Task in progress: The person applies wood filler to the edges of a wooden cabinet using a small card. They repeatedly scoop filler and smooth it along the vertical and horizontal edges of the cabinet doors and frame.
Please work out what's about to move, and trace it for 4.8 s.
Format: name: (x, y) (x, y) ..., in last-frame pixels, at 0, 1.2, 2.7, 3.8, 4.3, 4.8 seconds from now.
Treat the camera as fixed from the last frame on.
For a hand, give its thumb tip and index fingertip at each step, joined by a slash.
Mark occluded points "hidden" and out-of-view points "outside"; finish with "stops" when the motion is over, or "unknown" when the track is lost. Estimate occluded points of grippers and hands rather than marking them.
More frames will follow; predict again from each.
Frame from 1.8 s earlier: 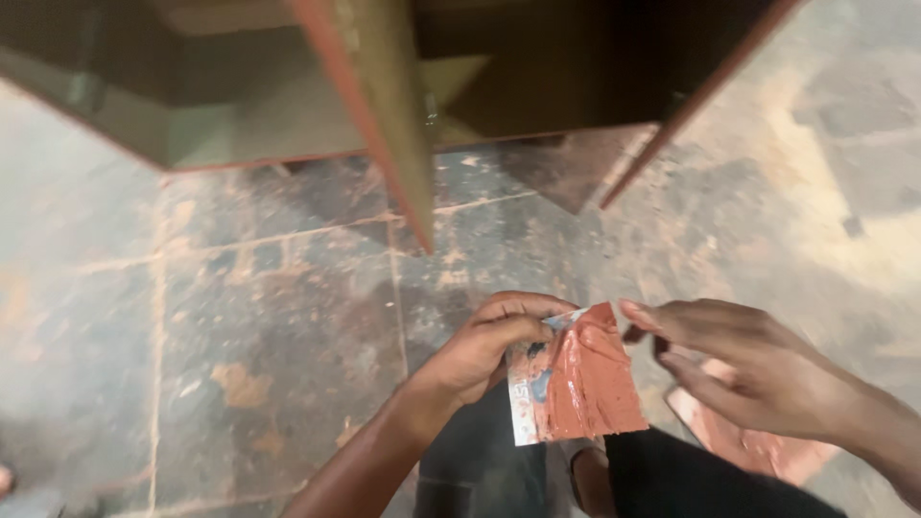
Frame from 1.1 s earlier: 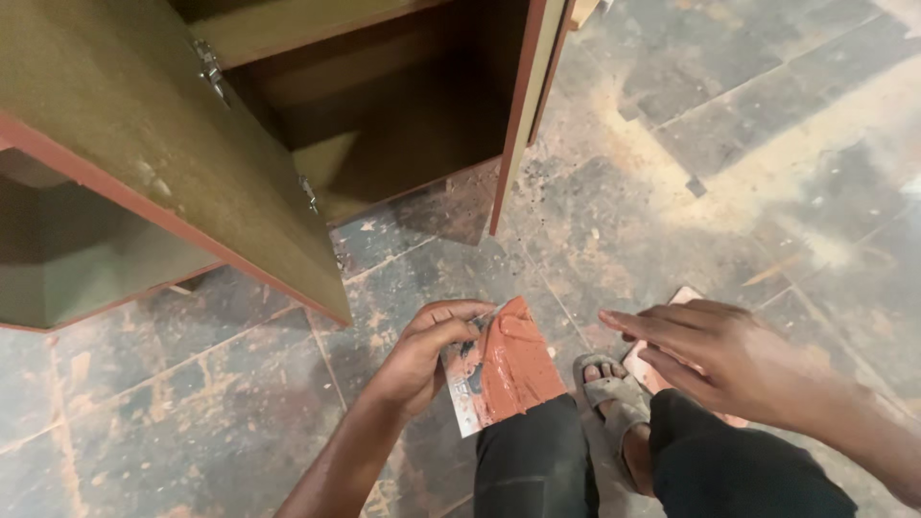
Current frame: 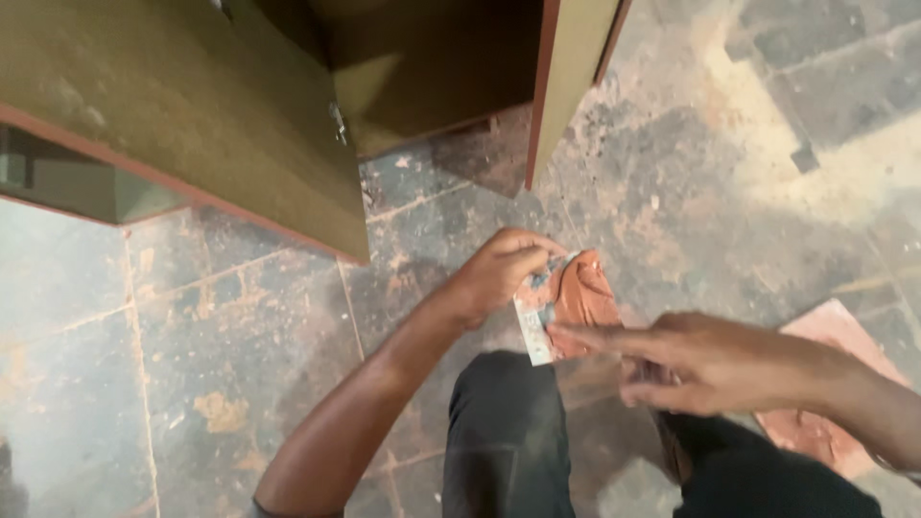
small card with reddish wood filler: (567, 307) outside outside outside (676, 16) (711, 37)
left hand: (544, 256)/(566, 258) outside outside outside outside (663, 20)/(682, 4)
right hand: (621, 403)/(549, 324) outside outside outside outside (788, 30)/outside

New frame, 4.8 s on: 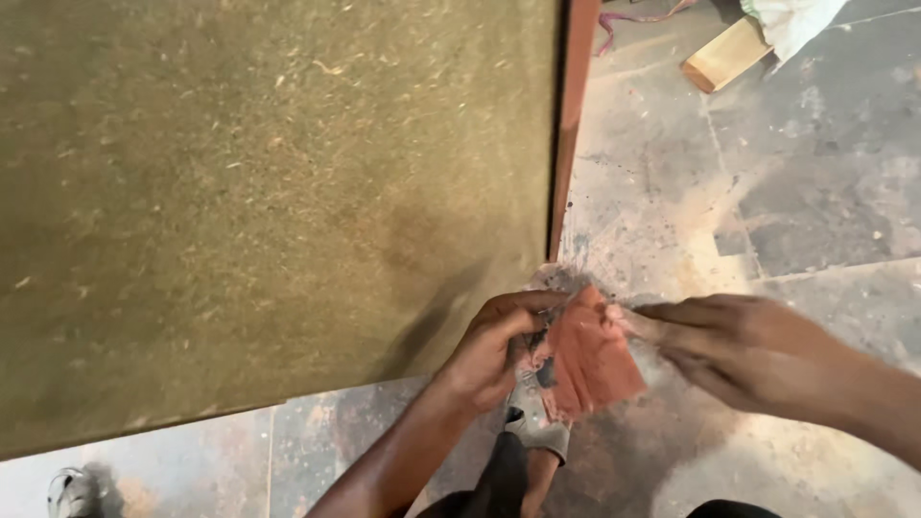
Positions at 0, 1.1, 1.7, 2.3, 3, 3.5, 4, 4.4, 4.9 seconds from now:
small card with reddish wood filler: (584, 357) (556, 340) (560, 353) (532, 385) (568, 398) (557, 364) (511, 385) (517, 388) (519, 383)
left hand: (536, 321)/(565, 303) (511, 316)/(538, 304) (511, 317)/(538, 311) (492, 356)/(518, 346) (531, 365)/(563, 350) (517, 345)/(537, 336) (475, 369)/(501, 350) (484, 362)/(515, 354) (486, 353)/(515, 346)

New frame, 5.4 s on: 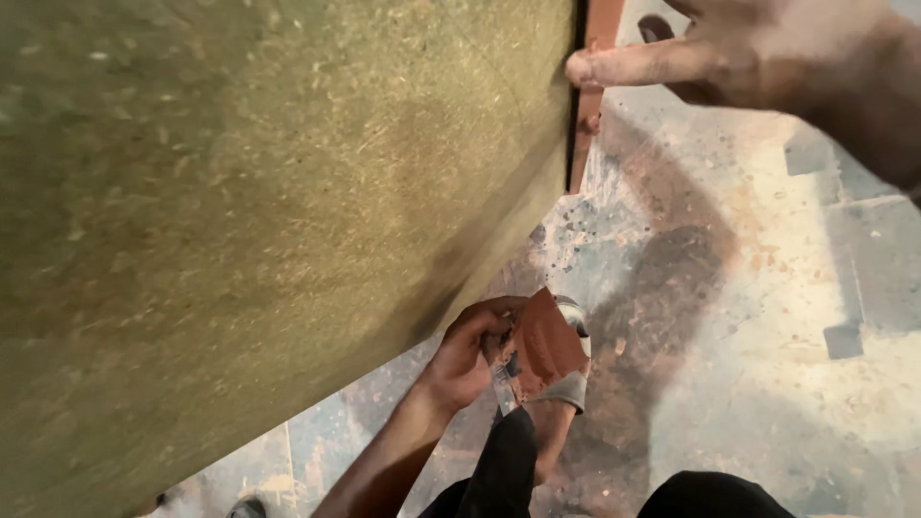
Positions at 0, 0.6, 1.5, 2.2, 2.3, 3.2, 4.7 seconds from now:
small card with reddish wood filler: (540, 350) (521, 373) (506, 404) outside outside (36, 465) hidden
olive cabinet door with pink edging: (266, 201) (266, 201) (266, 201) (266, 201) (266, 201) (120, 98) outside
left hand: (499, 323)/(526, 308) (481, 344)/(510, 326) (462, 368)/(505, 351) outside/(169, 478) (101, 515)/(130, 455) outside (224, 393)/(234, 372)
right hand: (658, 31)/(600, 51) (651, 139)/(568, 191) (581, 377)/(533, 316) (330, 517)/(82, 470) unknown

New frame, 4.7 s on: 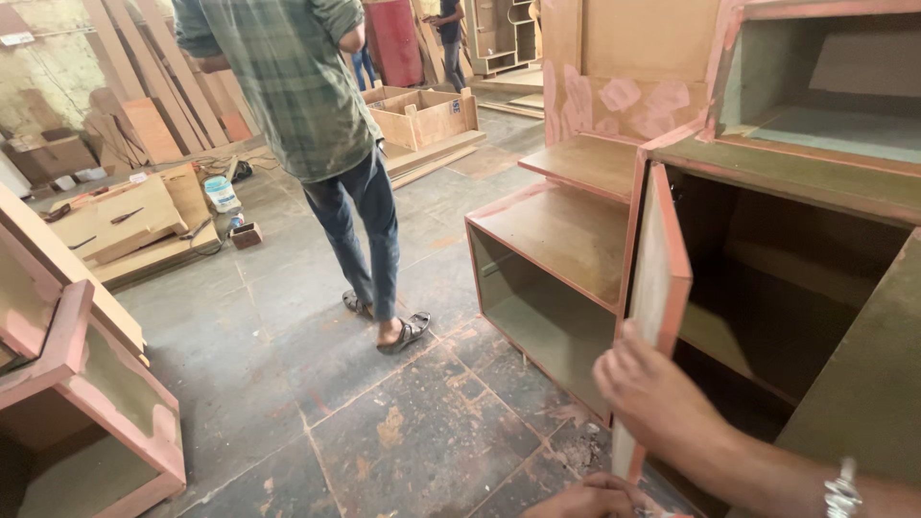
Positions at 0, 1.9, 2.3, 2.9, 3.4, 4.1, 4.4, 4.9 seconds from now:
small card with reddish wood filler: hidden hidden hidden outside (794, 507) (756, 479) (753, 475) (728, 463)
olive cabinet door with pale smears: (651, 302) (710, 271) stops

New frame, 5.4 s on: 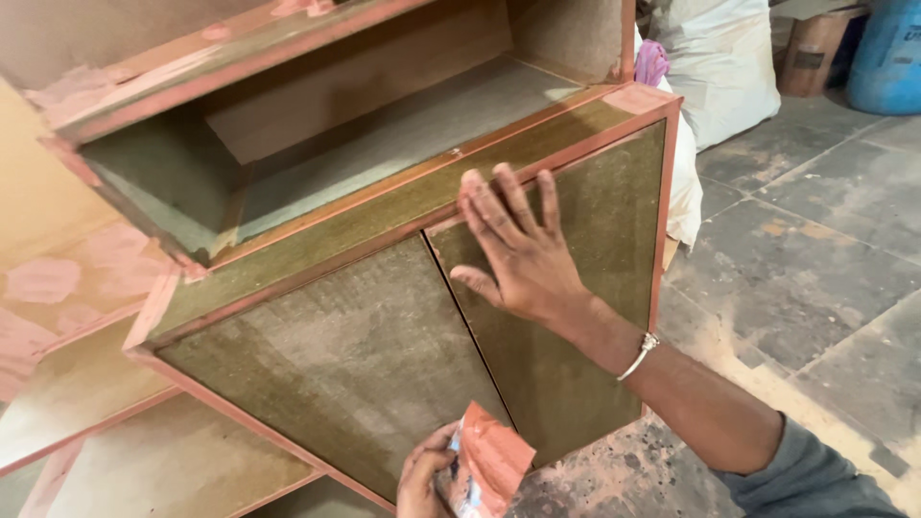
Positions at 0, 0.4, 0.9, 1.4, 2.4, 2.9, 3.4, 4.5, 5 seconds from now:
small card with reddish wood filler: (486, 460) (482, 481) (458, 492) outside (408, 501) (432, 511) outside outside outside
left hand: (445, 458)/(468, 420) (440, 473)/(461, 434) (413, 491)/(433, 453) (397, 504)/(416, 461) (365, 509)/(380, 465) (389, 515)/(403, 476) outside/(378, 491) outside outside
right hand: (462, 269)/(476, 187) (466, 231)/(456, 151) (498, 241)/(535, 147) (466, 443)/(377, 452) (453, 279)/(438, 216) (475, 245)/(511, 152) (366, 326)/(345, 233) outside (248, 358)/(146, 324)

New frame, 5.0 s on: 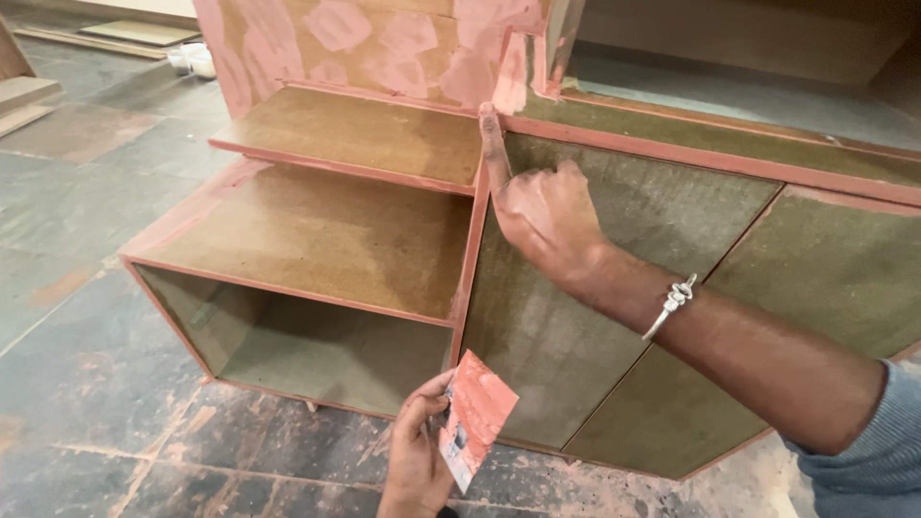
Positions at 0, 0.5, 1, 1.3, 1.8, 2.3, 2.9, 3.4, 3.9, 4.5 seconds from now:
small card with reddish wood filler: (473, 417) (506, 409) (529, 409) (538, 416) outside outside outside outside outside outside
left hand: (438, 403)/(460, 371) (471, 388)/(497, 365) (499, 386)/(528, 367) (514, 388)/(543, 372) outside outside outside outside outside outside
right hand: (521, 192)/(500, 106) (648, 231)/(649, 142) (863, 273)/(909, 200) outside outside/(655, 511) outside outside/(628, 513) (649, 489)/(656, 476) (646, 491)/(656, 493) (548, 473)/(551, 472)

